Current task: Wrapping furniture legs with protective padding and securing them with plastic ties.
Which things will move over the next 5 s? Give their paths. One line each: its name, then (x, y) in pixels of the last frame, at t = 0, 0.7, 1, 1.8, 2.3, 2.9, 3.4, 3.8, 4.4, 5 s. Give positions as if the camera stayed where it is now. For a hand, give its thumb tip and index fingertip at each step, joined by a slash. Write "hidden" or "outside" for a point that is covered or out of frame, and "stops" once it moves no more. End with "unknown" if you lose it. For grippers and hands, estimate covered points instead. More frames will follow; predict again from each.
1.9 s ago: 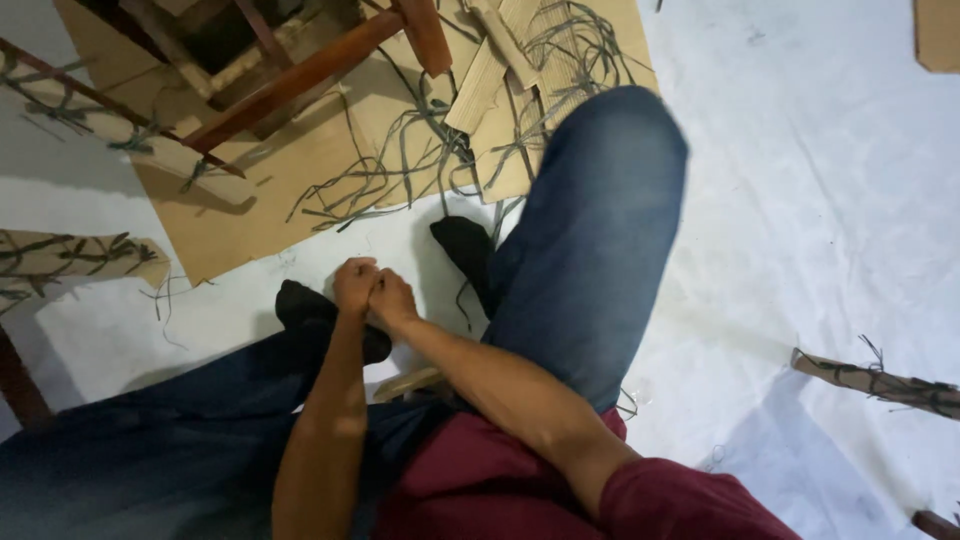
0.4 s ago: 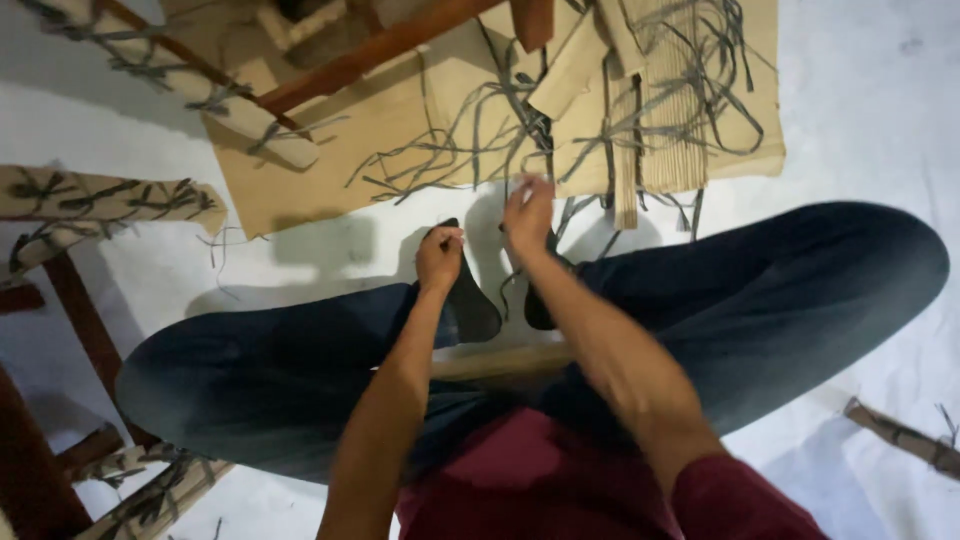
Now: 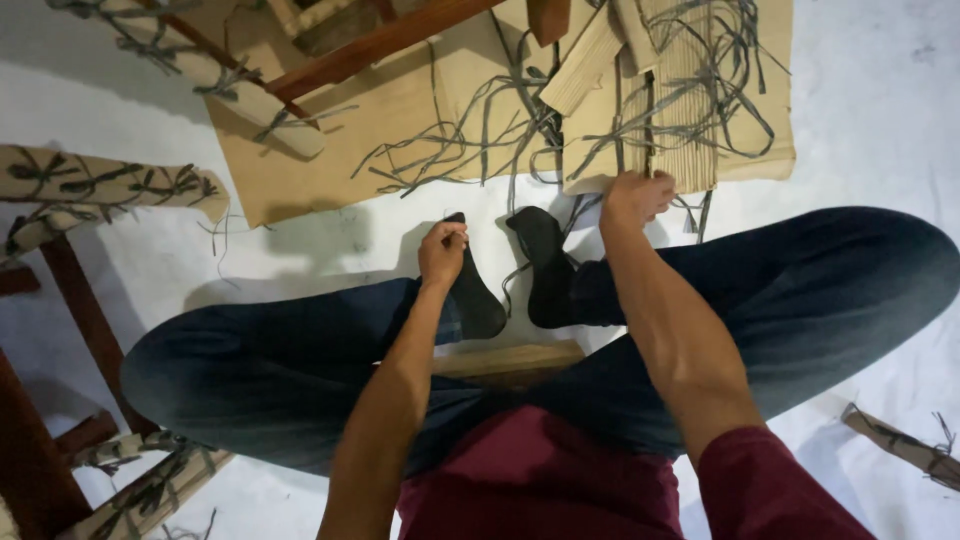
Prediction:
folded cardboard padding strip: (634, 30) (629, 6) outside (329, 190) (309, 85) (342, 33) (339, 54) (343, 51) (363, 4) (363, 4)
left hand: (458, 234)/(463, 230) (449, 236)/(453, 232) (448, 240)/(452, 236) (345, 208)/(376, 187) (211, 188)/(275, 145) (290, 81)/(305, 86) (320, 106)/(325, 110) (432, 249)/(437, 245) (459, 281)/(455, 267) (461, 239)/(458, 232)
right hand: (636, 173)/(656, 170) (637, 68)/(637, 64) (631, 53)/(643, 47) (458, 60)/(451, 40) (467, 9)/outside (471, 3)/outside (468, 32)/outside (468, 20)/outside (489, 142)/(498, 119) outside

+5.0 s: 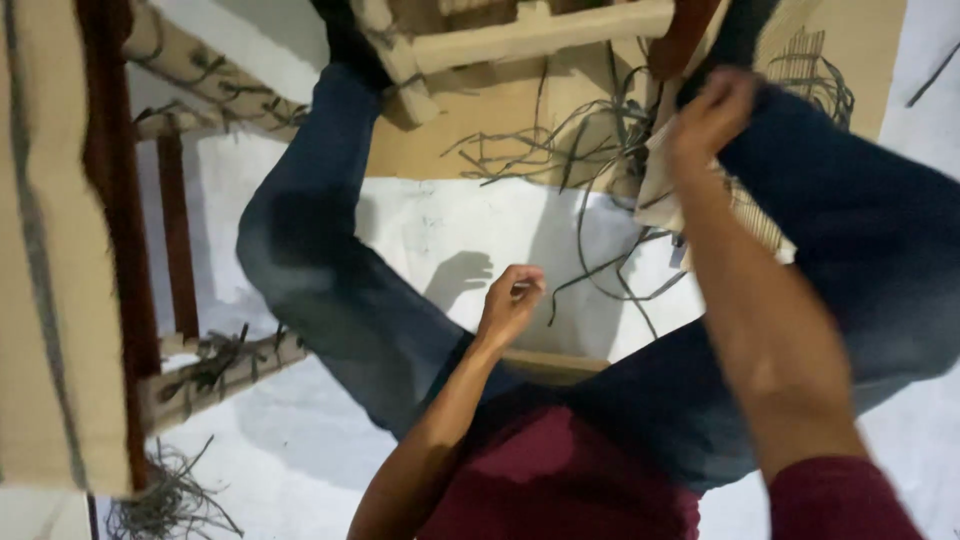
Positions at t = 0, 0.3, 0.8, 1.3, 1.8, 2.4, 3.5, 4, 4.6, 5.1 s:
folded cardboard padding strip: (540, 36) (540, 36) (540, 36) (540, 36) (540, 36) (540, 36) (545, 89) (537, 81) (540, 81) (575, 75)
dark gray plastic tie: hidden hidden hidden hidden (487, 262) (513, 262) (553, 168) (512, 108) (508, 99) (511, 74)
left hand: (539, 282)/(538, 275) (535, 299)/(535, 293) (555, 305)/(556, 302) (558, 310)/(562, 300) (501, 270)/(503, 268) (520, 289)/(528, 282) (506, 133)/(489, 87) (504, 106)/(498, 78) (513, 65)/(505, 69) (509, 70)/(507, 65)
right hand: (719, 73)/(719, 76) outside outside (753, 121)/(745, 126) (499, 307)/(506, 293) (530, 270)/(524, 262) (559, 166)/(549, 169) (523, 104)/(518, 111) (521, 118)/(514, 122) (539, 68)/(534, 91)

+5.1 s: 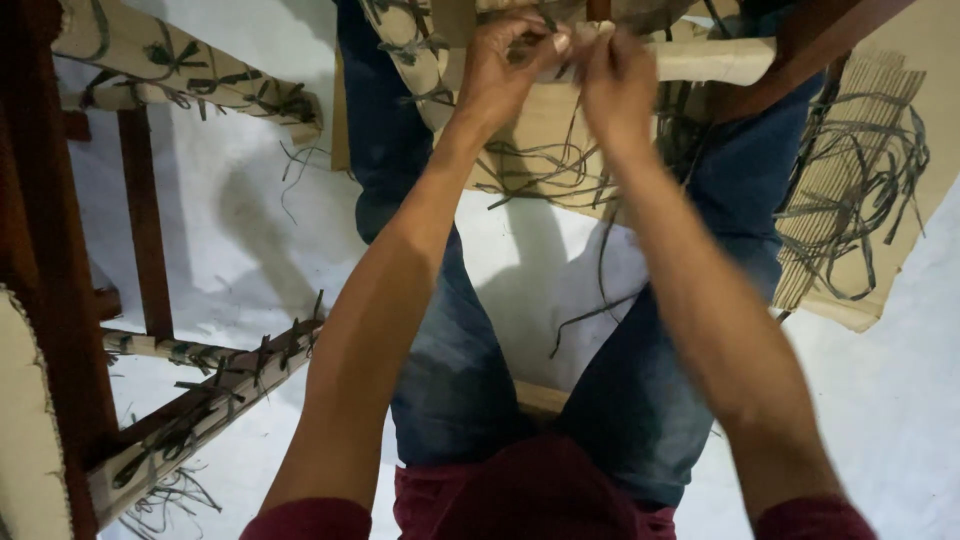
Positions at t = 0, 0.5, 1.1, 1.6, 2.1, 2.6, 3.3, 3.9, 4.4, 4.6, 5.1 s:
dark gray plastic tie: (561, 42) (553, 48) (548, 69) (546, 72) (555, 45) (553, 57) (555, 58) (552, 65) stops
left hand: (561, 39)/(559, 32) (538, 37)/(534, 36) (540, 37)/(531, 36) (540, 27)/(543, 30) (555, 44)/(551, 48) (543, 21)/(547, 19) (524, 19)/(536, 6) (555, 58)/(553, 31) (549, 45)/(559, 37) (553, 46)/(553, 46) (554, 48)/(546, 53)

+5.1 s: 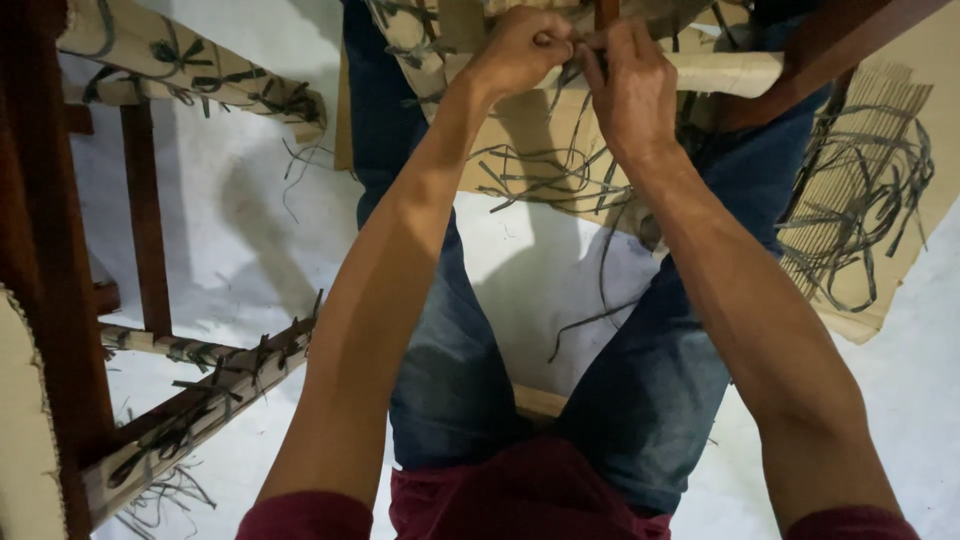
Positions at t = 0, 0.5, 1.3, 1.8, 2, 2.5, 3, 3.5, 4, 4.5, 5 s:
left hand: (568, 48)/(560, 53) (549, 12)/(551, 11) (591, 26)/(607, 4) unknown
right hand: (583, 50)/(598, 43) (577, 81)/(585, 87) (574, 51)/(585, 44) (580, 51)/(594, 50) (580, 45)/(588, 35) (594, 32)/(591, 26) (575, 49)/(578, 56) (577, 36)/(574, 47) (575, 57)/(578, 49) (577, 41)/(589, 35) (590, 130)/(605, 124)

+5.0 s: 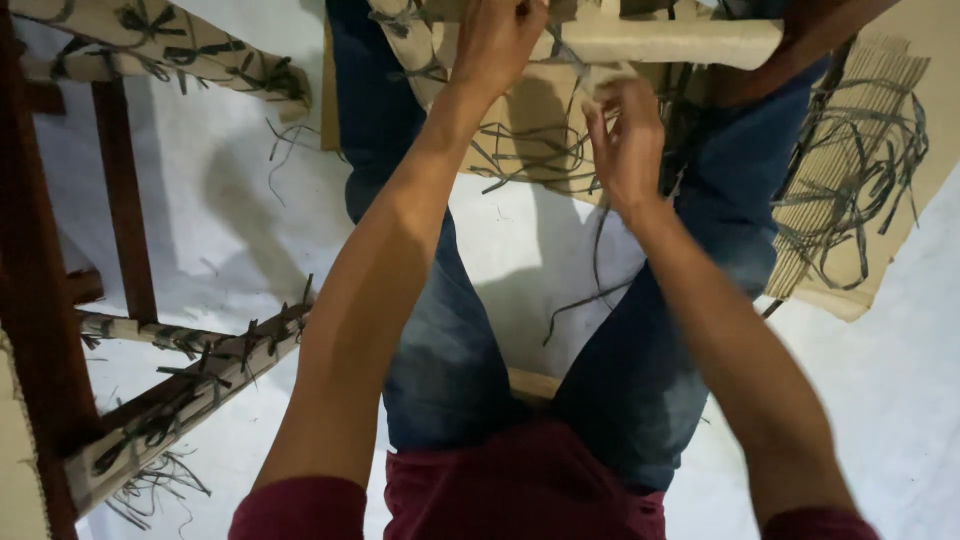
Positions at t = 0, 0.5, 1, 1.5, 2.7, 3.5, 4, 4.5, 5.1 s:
dark gray plastic tie: hidden (531, 174) (530, 184) (528, 184) (542, 223) (516, 73) (516, 74) (517, 33) outside
left hand: (541, 9)/(534, 8) (530, 206)/(528, 188) (528, 236)/(518, 211) (520, 204)/(515, 203) (533, 233)/(534, 231) (531, 9)/(518, 19) (537, 15)/(515, 29) (526, 10)/(514, 11) (508, 1)/outside
right hand: (589, 113)/(604, 107) (565, 219)/(568, 206) (569, 179)/(575, 158) (578, 198)/(574, 195) (562, 189)/(552, 192) (521, 65)/(520, 70) (516, 73)/(513, 79) (528, 68)/(519, 87) outside

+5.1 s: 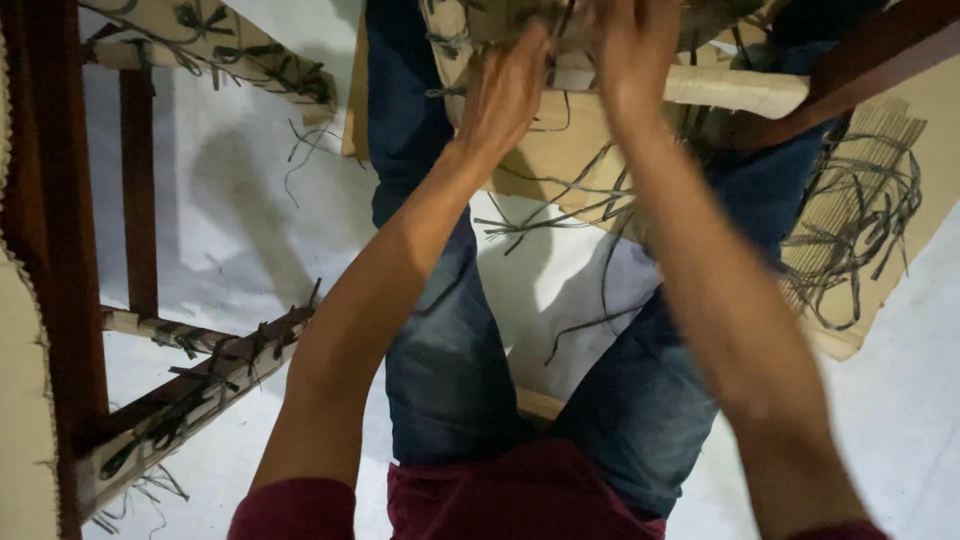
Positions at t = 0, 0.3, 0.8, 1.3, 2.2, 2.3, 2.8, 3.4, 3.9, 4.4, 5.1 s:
dark gray plastic tie: (558, 42) (547, 75) (541, 97) (539, 100) (532, 96) (530, 94) (558, 96) (543, 89) (547, 89) (558, 94) (542, 88)
left hand: (543, 46)/(541, 44) (546, 37)/(541, 27) (542, 39)/(532, 35) (539, 59)/(541, 59) (526, 86)/(532, 103) (522, 91)/(528, 98) (552, 136)/(553, 136) (532, 80)/(529, 89) (529, 93)/(531, 74) (540, 81)/(544, 93) (523, 117)/(527, 130)
right hand: outside/(594, 19) (558, 134)/(540, 143) (540, 107)/(531, 108) (533, 159)/(529, 158) (546, 89)/(540, 82) (553, 72)/(550, 72) (584, 32)/(573, 20) (547, 95)/(541, 79) (549, 80)/(553, 74) (568, 81)/(563, 75) (553, 60)/(565, 58)

